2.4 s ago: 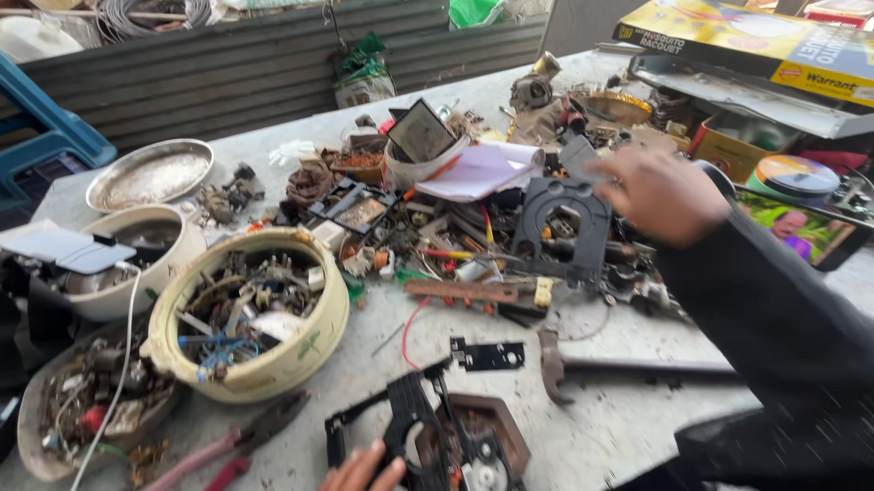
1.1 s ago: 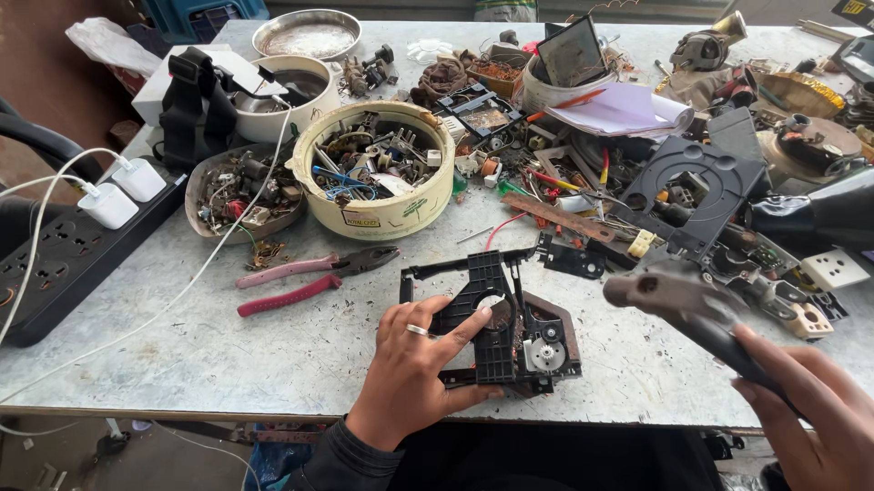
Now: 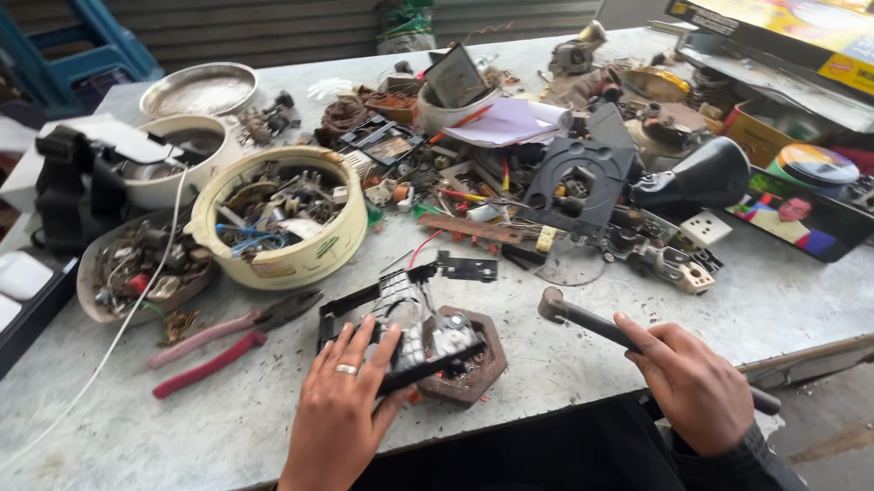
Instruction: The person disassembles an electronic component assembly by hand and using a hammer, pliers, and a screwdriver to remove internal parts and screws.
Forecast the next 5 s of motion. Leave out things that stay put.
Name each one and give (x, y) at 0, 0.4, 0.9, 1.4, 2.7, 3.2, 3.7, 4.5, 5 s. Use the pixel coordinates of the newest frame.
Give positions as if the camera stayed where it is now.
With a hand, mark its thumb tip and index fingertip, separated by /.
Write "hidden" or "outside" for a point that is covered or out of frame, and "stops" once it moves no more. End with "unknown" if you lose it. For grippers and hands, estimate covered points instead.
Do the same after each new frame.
black plastic disc drive chassis: (404, 325) (365, 296) (409, 315) (453, 357) (414, 346) (393, 340) (398, 367) (409, 359) (411, 360)
claw hammer with black handle: (621, 337) (604, 328) (609, 333) stops
rusty hexagonal dish of screws: (464, 357) (464, 357) (464, 357) (464, 357) (464, 357) (457, 302) (449, 251) stops
red and yellow handled cutters: (489, 191) (489, 191) (489, 191) (489, 191) (489, 191) (489, 191) (489, 191) (509, 165) (530, 224)
left hand: (412, 391)/(391, 325) (324, 378)/(320, 340) (360, 396)/(342, 346) (438, 429)/(459, 417) (422, 425)/(418, 390) (418, 423)/(402, 388) (432, 445)/(431, 405) (435, 438)/(426, 393) (437, 439)/(424, 386)
right hand: (630, 356)/(620, 311) (633, 351)/(623, 323) (630, 354)/(622, 325) (614, 366)/(605, 342) (498, 406)/(488, 340) (493, 336)/(476, 278) (510, 213)/(502, 208) (518, 175)/(519, 170) (555, 209)/(545, 207)

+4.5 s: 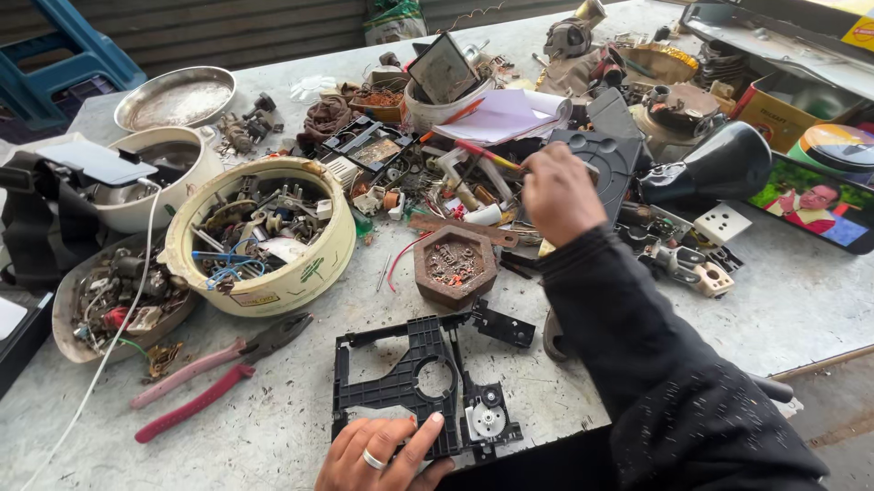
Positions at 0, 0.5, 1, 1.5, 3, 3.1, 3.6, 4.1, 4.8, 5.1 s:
red and yellow handled cutters: (516, 165) (543, 231) (629, 226) (545, 333) (517, 355) (519, 356) (501, 363) (496, 363) (485, 384) (488, 394)
left hand: (447, 466)/(436, 420) (449, 467)/(433, 413) (446, 467)/(432, 410) (468, 462)/(437, 398) (496, 437)/(466, 376) (493, 435)/(462, 363) (462, 379)/(468, 362) (482, 401)/(481, 383) (495, 411)/(454, 321) (498, 421)/(471, 334)
right hand: (526, 178)/(527, 172) (568, 215)/(557, 213) (627, 258)/(613, 237) (541, 354)/(535, 306) (519, 379)/(515, 352) (518, 380)/(514, 355) (506, 379)/(496, 359) (501, 382)/(491, 303) (481, 402)/(458, 344) (482, 407)/(461, 355)

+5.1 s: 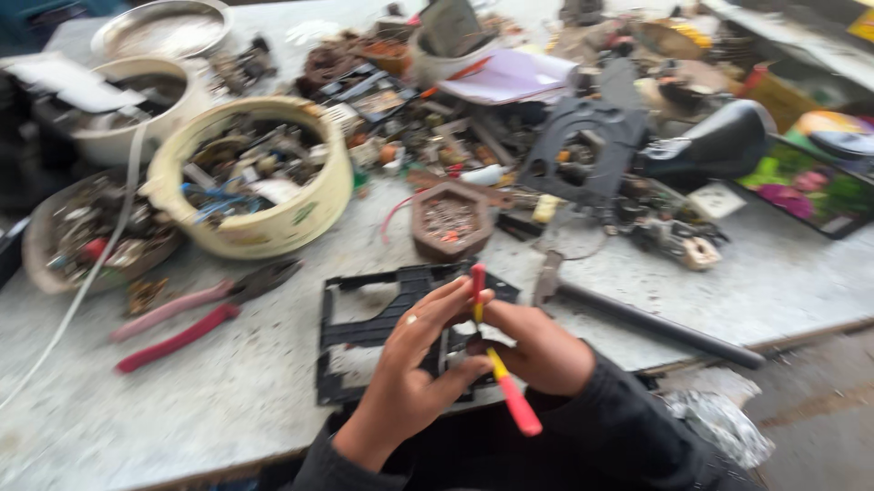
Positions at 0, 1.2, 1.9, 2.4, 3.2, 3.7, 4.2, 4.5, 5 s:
red and yellow handled cutters: (486, 341) (475, 338) (472, 337) (512, 305) (512, 299) (512, 295) (494, 288) (499, 293) (514, 353)
left hand: (494, 368)/(473, 282) (492, 381)/(471, 296) (490, 354)/(477, 302) (493, 338)/(493, 306) (509, 357)/(515, 339) (505, 364)/(502, 320) (499, 353)/(487, 325) (494, 342)/(494, 321) (497, 361)/(490, 338)
right hand: (476, 359)/(458, 308) (508, 370)/(494, 252) (492, 312)/(455, 312) (538, 231)/(506, 292) (571, 289)/(552, 345) (582, 269)/(520, 197) (476, 281)/(514, 190) (514, 231)/(454, 229) (492, 320)/(485, 341)

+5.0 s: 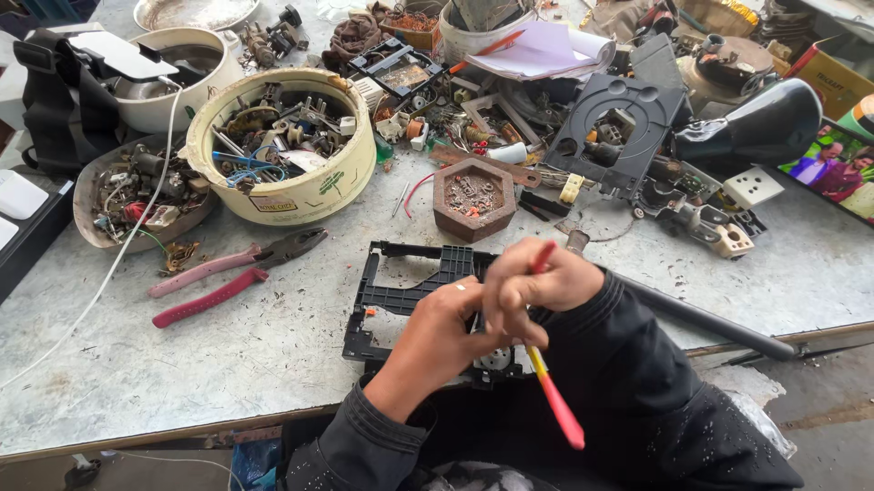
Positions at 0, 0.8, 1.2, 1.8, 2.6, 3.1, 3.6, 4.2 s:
red and yellow handled cutters: (530, 334) (533, 317) (523, 296) (549, 321) (577, 218) (526, 203) stops
left hand: (513, 341)/(506, 319) (527, 335)/(509, 310) (519, 329)/(504, 315) (497, 390)/(469, 315) (482, 384)/(473, 323) stops
right hand: (509, 299)/(502, 321) (577, 363)/(553, 319) (574, 297)/(549, 288) (532, 347)/(523, 328) (542, 235)/(536, 218) (511, 334)/(512, 322) (517, 344)/(506, 328) (508, 343)/(504, 327)

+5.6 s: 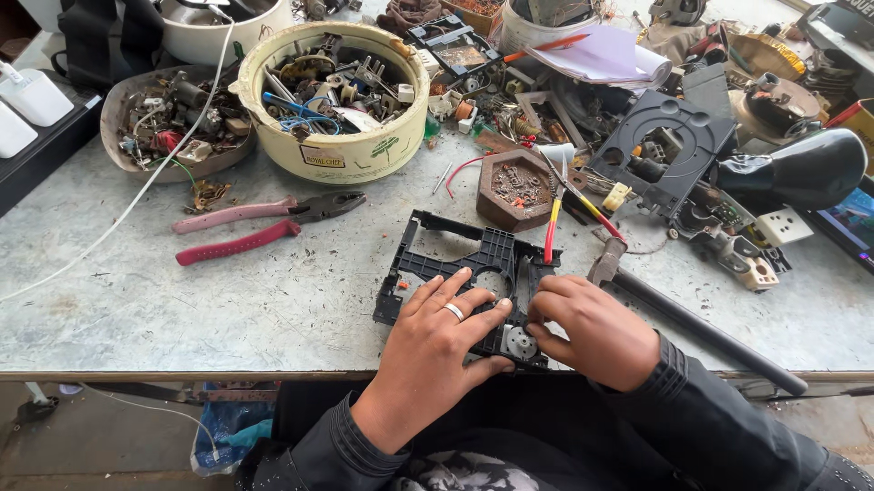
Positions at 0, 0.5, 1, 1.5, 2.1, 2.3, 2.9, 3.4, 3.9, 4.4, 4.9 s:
black plastic disc drive chassis: hidden (455, 292) (452, 296) (452, 303) (454, 302) (458, 302) (461, 302) (481, 304) (487, 320) (461, 376) (439, 387)
right hand: (535, 335)/(537, 321) (535, 335)/(533, 320) (543, 335)/(533, 321) (539, 340)/(527, 322) (542, 332)/(541, 316) (539, 336)/(538, 318) (542, 336)/(535, 322) (536, 337)/(531, 321) (525, 389)/(506, 345) (488, 419)/(469, 383) (497, 411)/(488, 391)

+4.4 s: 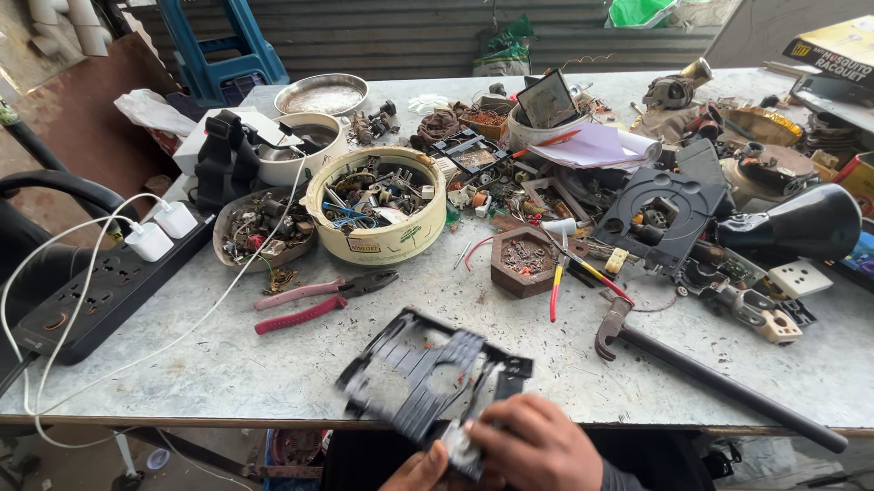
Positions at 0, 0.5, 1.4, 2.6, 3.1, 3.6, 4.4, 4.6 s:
black plastic disc drive chassis: (434, 382) (404, 378) (421, 362) (433, 364) (436, 354) (439, 344) stops
green handled screwdriver: hidden hidden hidden hidden hidden (513, 187) (518, 407) (518, 420)
left hand: (444, 443)/(472, 436) (484, 467)/(484, 437) (499, 483)/(492, 443) (483, 436)/(479, 427) unknown
right hand: (497, 457)/(475, 420) (505, 450)/(495, 430) (504, 450)/(505, 429) (517, 225)/(512, 219) (485, 208)/(499, 205) (540, 151)/(532, 160) (561, 430)/(542, 405) (559, 451)/(531, 425)

